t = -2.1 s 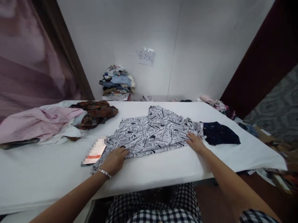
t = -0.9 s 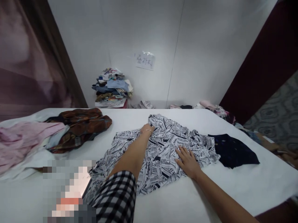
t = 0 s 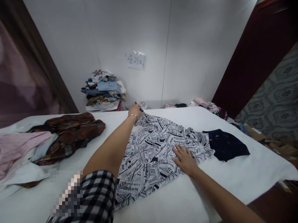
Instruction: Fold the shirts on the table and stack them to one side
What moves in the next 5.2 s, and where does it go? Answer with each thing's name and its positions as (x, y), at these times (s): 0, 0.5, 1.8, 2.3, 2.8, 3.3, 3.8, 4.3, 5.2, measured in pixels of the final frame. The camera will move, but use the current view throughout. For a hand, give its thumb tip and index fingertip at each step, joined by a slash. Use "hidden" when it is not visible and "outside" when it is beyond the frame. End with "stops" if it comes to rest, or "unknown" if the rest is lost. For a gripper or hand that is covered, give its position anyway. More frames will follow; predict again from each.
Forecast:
black and white newspaper-print shirt: (150, 152) (149, 158) (151, 156) (151, 161) (147, 170) (145, 172) (147, 172) (158, 157) (151, 169)
left hand: (140, 112)/(140, 107) (150, 99)/(151, 99) (159, 167)/(163, 160) (139, 157)/(145, 145) (157, 193)/(177, 185) (158, 191)/(162, 183) (139, 162)/(144, 164) (125, 136)/(126, 130) (120, 164)/(123, 166)

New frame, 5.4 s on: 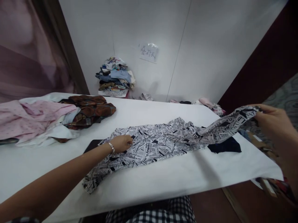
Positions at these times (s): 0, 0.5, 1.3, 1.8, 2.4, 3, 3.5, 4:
left hand: (129, 145)/(131, 145) (187, 137)/(182, 125) unknown
right hand: (243, 108)/(241, 107) (190, 118)/(185, 118) (188, 132)/(184, 130) (186, 123)/(185, 124) (181, 121)/(180, 120) (163, 142)/(162, 134) (169, 134)/(169, 128) (177, 126)/(177, 122)

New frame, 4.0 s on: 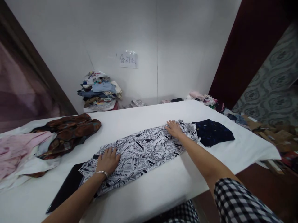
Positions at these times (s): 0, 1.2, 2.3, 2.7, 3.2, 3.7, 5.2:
right hand: (166, 128)/(167, 124) (183, 122)/(185, 122) (194, 134)/(193, 131) (197, 132)/(194, 129) (195, 128)/(191, 126) (195, 131)/(192, 129) unknown

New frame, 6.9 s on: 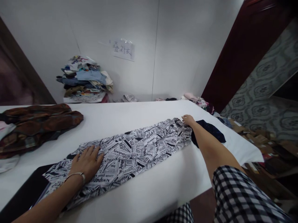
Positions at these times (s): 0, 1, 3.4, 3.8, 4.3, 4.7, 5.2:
black and white newspaper-print shirt: (133, 152) (149, 147) (148, 149) (151, 149) (158, 144) (153, 146) (127, 161)
left hand: (101, 154)/(99, 147) (104, 155)/(102, 148) (89, 164)/(86, 155) (95, 152)/(97, 141) (130, 152)/(134, 145) (118, 153)/(114, 152) (75, 167)/(74, 154)
right hand: (181, 117)/(181, 118) (128, 158)/(129, 146) (101, 178)/(103, 165) (113, 159)/(113, 149) (144, 143)/(144, 136) (119, 168)/(122, 154) (85, 191)/(92, 165)

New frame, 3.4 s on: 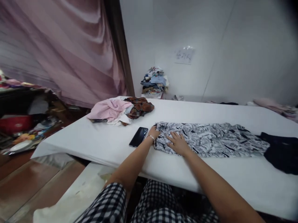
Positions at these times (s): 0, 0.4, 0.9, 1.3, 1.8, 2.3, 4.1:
black and white newspaper-print shirt: (203, 139) (207, 139) (214, 139) (208, 139) (187, 138) (197, 138) (184, 138)
left hand: (160, 133)/(158, 128) (165, 126)/(165, 121) (191, 133)/(193, 130) (177, 133)/(173, 132) (156, 130)/(154, 124) (178, 128)/(175, 122) (162, 133)/(161, 133)
right hand: (167, 143)/(167, 137) (176, 134)/(174, 129) (201, 131)/(199, 128) (180, 142)/(180, 134) (165, 143)/(166, 132) (184, 128)/(178, 127) (177, 139)/(178, 131)

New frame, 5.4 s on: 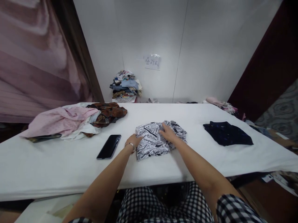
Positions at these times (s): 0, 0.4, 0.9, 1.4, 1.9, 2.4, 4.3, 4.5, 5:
left hand: (142, 137)/(138, 137) (142, 135)/(137, 135) (146, 138)/(142, 136) (142, 135)/(139, 139) (156, 129)/(154, 123) (157, 126)/(155, 125) (148, 153)/(151, 146) (147, 146)/(150, 142) (147, 140)/(145, 141)
right hand: (159, 132)/(160, 125) (164, 136)/(163, 132) (167, 153)/(166, 155) (160, 144)/(159, 143) (166, 147)/(163, 148) (162, 142)/(163, 141) (182, 153)/(181, 146) (186, 149)/(182, 140) (181, 145)/(179, 139)

